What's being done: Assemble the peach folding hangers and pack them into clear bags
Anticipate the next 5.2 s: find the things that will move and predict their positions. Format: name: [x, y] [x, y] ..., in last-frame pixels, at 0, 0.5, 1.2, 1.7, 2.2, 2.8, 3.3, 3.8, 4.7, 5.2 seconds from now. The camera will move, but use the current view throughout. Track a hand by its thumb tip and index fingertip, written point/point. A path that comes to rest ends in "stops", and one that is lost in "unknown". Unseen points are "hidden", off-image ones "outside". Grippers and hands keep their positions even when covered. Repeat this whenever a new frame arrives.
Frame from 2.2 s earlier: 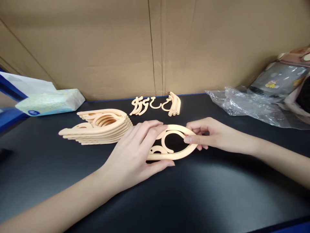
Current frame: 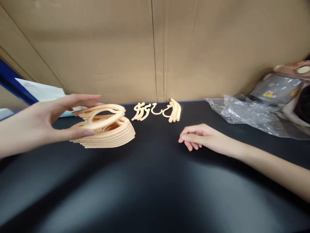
folded peach hanger: [98, 118] [101, 123] stops
left hand: [99, 125]/[99, 98] [102, 133]/[106, 107] [105, 132]/[107, 108] [102, 136]/[107, 107] stops

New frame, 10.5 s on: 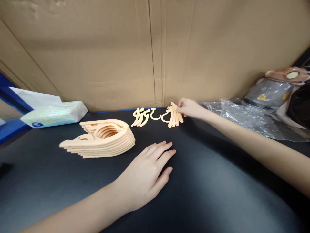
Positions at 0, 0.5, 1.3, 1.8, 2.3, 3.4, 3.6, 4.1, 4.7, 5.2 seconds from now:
curved peach hanger arm: [179, 113] [179, 115] [189, 113] [191, 108] [179, 153] [180, 172] stops
curved peach hanger arm: [177, 113] [177, 115] [190, 111] [192, 106] [179, 150] [178, 166] stops
peach hanger hook: [165, 117] [165, 117] [165, 117] [165, 117] [165, 117] [165, 117] [165, 117] [164, 118] [159, 152] [160, 150]
right hand: [177, 110]/[179, 108] [179, 111]/[180, 110] [187, 109]/[186, 102] [186, 109]/[188, 99] [180, 156]/[176, 148] [175, 179]/[174, 164] [173, 154]/[176, 147] [165, 118]/[168, 121] [163, 156]/[163, 157] [167, 140]/[167, 143]

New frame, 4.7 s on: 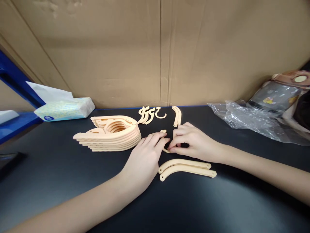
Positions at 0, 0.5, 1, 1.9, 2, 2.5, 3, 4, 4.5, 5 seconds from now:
pair of peach hanger end pieces: [149, 116] [149, 116] [149, 116] [149, 116] [149, 116] [151, 115] [152, 117] [189, 135] [193, 137] [190, 141]
left hand: [152, 151]/[168, 143] [157, 149]/[167, 146] [170, 152]/[168, 155] [169, 151]/[169, 154] [169, 152]/[168, 155] [169, 152]/[169, 155] [170, 152]/[169, 155] [173, 155]/[177, 149] [180, 160]/[180, 143] [180, 161]/[182, 145]
right hand: [169, 152]/[170, 153] [173, 137]/[173, 140] [173, 138]/[173, 140] [148, 106]/[144, 109] [147, 107]/[144, 110] [155, 107]/[153, 110] [156, 108]/[154, 113] [197, 141]/[197, 143] [201, 138]/[195, 135] [196, 141]/[191, 139]

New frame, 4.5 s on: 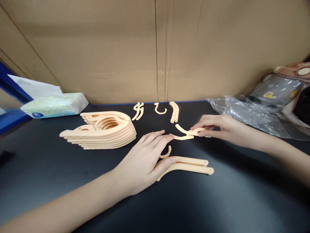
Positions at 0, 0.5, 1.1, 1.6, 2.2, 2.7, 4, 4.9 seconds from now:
peach hanger hook: [165, 153] [165, 153] [165, 153] [162, 142] [166, 143] [160, 141] [179, 156] [180, 157]
left hand: [175, 158]/[175, 140] [175, 158]/[178, 142] [173, 158]/[176, 141] [167, 147]/[165, 152] [169, 152]/[171, 152] [158, 145]/[158, 146] [168, 177]/[174, 168] [167, 166]/[173, 160]
right hand: [198, 134]/[192, 132] [192, 137]/[188, 136] [193, 135]/[188, 135] [198, 130]/[191, 130] [195, 154]/[188, 151] [195, 151]/[188, 149] [193, 147]/[177, 129] [190, 150]/[190, 156]

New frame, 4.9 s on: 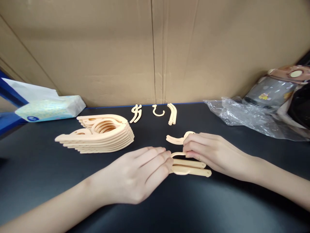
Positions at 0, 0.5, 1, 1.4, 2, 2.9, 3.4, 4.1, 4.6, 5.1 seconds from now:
curved peach hanger arm: [185, 170] [185, 170] [185, 170] [185, 170] [185, 170] [193, 190] [165, 179] [144, 163] [150, 163] [154, 165]
peach hanger hook: [178, 161] [177, 148] [182, 138] [184, 134] [181, 136] [180, 137] [181, 135] [179, 138] stops
left hand: [164, 170]/[170, 163] [167, 165]/[168, 158] [169, 164]/[167, 154] [172, 185]/[166, 165] [169, 185]/[161, 175] [176, 180]/[167, 169] [168, 145]/[170, 152] [163, 161]/[157, 168] [168, 161]/[162, 166] [170, 166]/[161, 171]
right hand: [187, 153]/[187, 159] [188, 149]/[191, 154] [189, 142]/[183, 136] [191, 135]/[187, 141] [188, 139]/[181, 142] [186, 144]/[180, 147] [186, 145]/[181, 144] [183, 150]/[183, 151] [183, 151]/[182, 152] [183, 152]/[180, 149]

